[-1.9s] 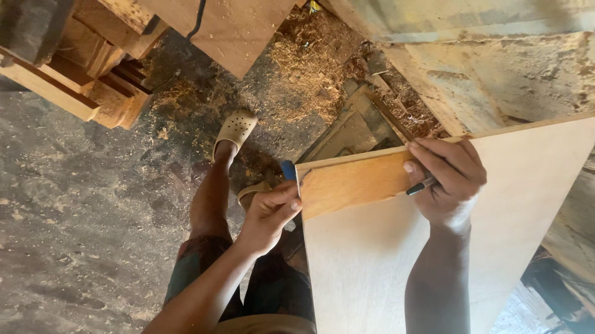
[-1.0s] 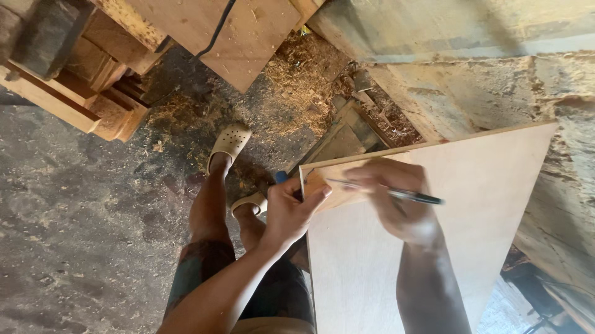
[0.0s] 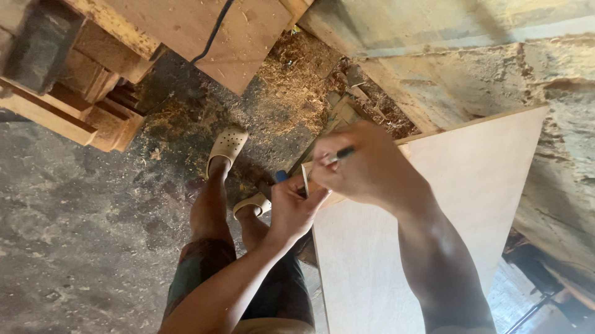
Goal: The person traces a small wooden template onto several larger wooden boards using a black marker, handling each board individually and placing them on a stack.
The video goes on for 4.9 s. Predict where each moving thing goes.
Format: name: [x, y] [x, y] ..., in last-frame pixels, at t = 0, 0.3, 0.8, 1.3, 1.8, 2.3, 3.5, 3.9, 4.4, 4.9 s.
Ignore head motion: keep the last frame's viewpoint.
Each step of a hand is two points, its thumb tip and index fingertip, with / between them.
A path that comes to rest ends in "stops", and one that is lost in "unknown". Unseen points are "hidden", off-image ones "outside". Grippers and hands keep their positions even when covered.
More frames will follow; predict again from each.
small orange wooden template: [335, 197] [352, 183] [327, 247] [567, 248] [520, 151] [509, 135] stops
black-capped marker pen: [332, 160] [431, 165] [460, 295] [502, 219] [536, 156] [538, 146] [538, 158] stops
left hand: [328, 185]/[325, 193] [324, 192]/[323, 187] [309, 235]/[304, 224] [455, 198]/[456, 177] [479, 159]/[525, 114] [467, 138]/[481, 115] [456, 137]/[467, 119] [455, 137]/[466, 119] [454, 138]/[466, 118] [456, 132]/[465, 119]
right hand: [320, 159]/[325, 165] [403, 155]/[404, 153] [461, 296]/[432, 258] [516, 278]/[553, 273] [511, 150]/[566, 140] [526, 139]/[558, 133] [537, 145]/[552, 138] stops

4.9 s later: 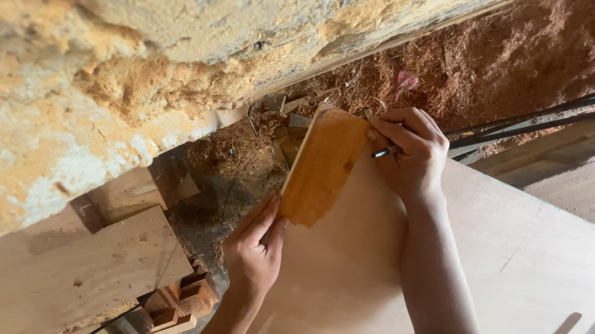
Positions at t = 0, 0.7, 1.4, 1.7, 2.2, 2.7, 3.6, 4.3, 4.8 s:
black-capped marker pen: [390, 151] [388, 151] [387, 152] [389, 150] [391, 152] [391, 152] [391, 151] [377, 74] [359, 79]
left hand: [281, 217]/[276, 198] [280, 215]/[277, 198] [281, 219]/[276, 201] [280, 219]/[276, 201] [280, 218]/[277, 203] [281, 218]/[276, 201] [331, 152]/[324, 145] [329, 150]/[318, 159] [331, 150]/[323, 154]
right hand: [373, 128]/[373, 118] [372, 129]/[374, 119] [368, 130]/[372, 121] [375, 133]/[373, 121] [374, 132]/[373, 121] [373, 133]/[372, 121] [377, 134]/[376, 123] [338, 101]/[340, 108] [331, 101]/[335, 109]

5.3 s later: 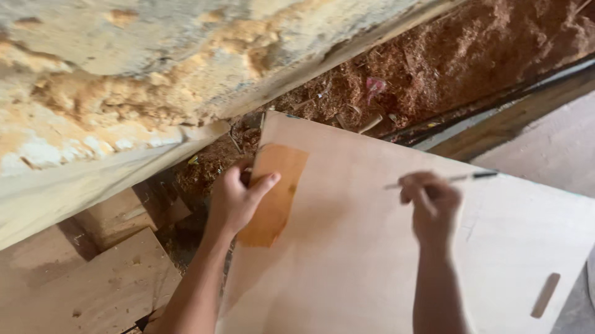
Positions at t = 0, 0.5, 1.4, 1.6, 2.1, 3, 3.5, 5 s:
small orange wooden template: [274, 196] [242, 232] [256, 246] [308, 245] [538, 256] outside outside outside
black-capped marker pen: [444, 180] [451, 307] outside outside outside outside outside hidden
plywood board with handle slot: [386, 260] [386, 260] [416, 323] outside outside outside outside outside
left hand: [277, 174]/[266, 171] [245, 222]/[220, 215] [273, 224]/[239, 221] [329, 220]/[300, 211] [570, 241]/[568, 225] outside outside outside
right hand: [406, 181]/[402, 185] [443, 321]/[441, 307] outside outside outside outside outside outside

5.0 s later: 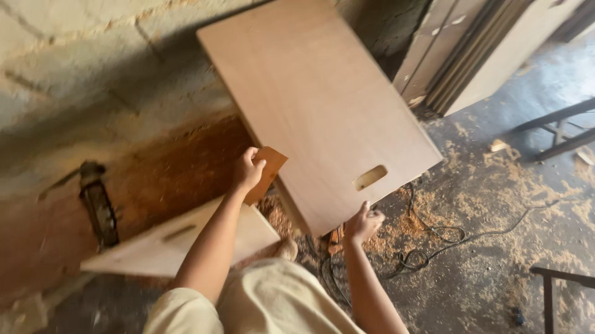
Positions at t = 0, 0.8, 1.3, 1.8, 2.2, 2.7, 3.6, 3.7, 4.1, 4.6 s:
small orange wooden template: [266, 173] [178, 318] outside outside outside outside outside outside outside outside
black-capped marker pen: hidden [177, 241] [99, 273] outside outside outside outside outside outside outside
plywood board with handle slot and dark knot: [186, 246] [190, 256] [176, 328] outside outside outside outside outside outside outside
left hand: [262, 160]/[258, 154] [160, 315]/[168, 314] outside outside outside outside outside outside outside outside
right hand: [366, 203]/[369, 210] [178, 252]/[188, 234] outside outside outside outside outside outside outside outside

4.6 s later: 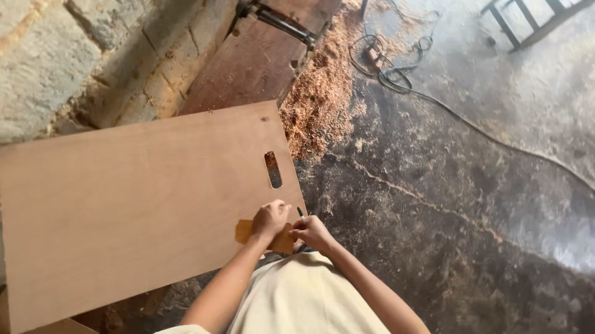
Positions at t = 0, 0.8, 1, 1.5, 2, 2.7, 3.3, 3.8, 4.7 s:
small orange wooden template: [267, 237] [293, 239] [292, 242] [285, 245] [284, 244] [287, 243] [284, 243] [285, 241] [296, 215]
black-capped marker pen: [301, 214] [323, 245] [329, 253] [321, 256] [319, 256] [322, 255] [316, 257] [313, 266] [318, 243]
plywood board with handle slot and dark knot: [144, 209] [140, 203] [143, 193] [144, 190] [144, 191] [152, 193] [152, 195] [232, 181] [232, 181]
left hand: [288, 205]/[283, 205] [223, 136]/[208, 115] [221, 125]/[207, 107] [211, 114]/[211, 113] [216, 126]/[211, 113] [214, 124]/[210, 114] [225, 129]/[209, 109] [258, 196]/[255, 174] [299, 212]/[301, 185]
right hand: [291, 232]/[291, 231] [314, 249]/[312, 251] [312, 257]/[310, 258] [304, 259]/[302, 261] [304, 259]/[303, 260] [306, 258]/[305, 259] [302, 259]/[301, 260] [297, 261]/[296, 260] [308, 238]/[306, 241]

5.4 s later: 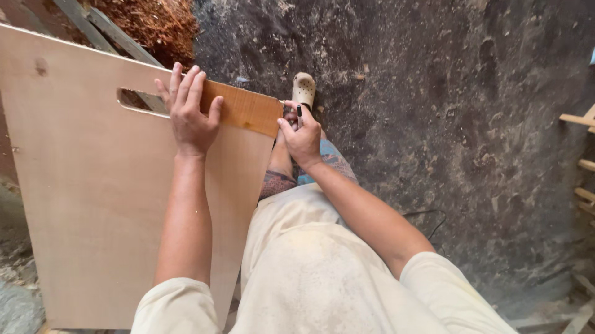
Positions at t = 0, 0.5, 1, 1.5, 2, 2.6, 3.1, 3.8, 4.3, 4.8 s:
black-capped marker pen: [299, 117] [297, 127] [298, 128] [293, 139] [294, 138] [290, 142] stops
left hand: [220, 98]/[203, 74] [221, 103]/[207, 82] [222, 104]/[207, 82] [223, 103]/[207, 82] [223, 102]/[206, 81] [222, 103]/[201, 78] [222, 104]/[204, 80] [224, 103]/[203, 81] [223, 104]/[203, 81] [225, 106]/[232, 94]
right hand: [280, 121]/[285, 104] [279, 127]/[284, 118] [278, 129]/[282, 123] [274, 139]/[279, 142] stops

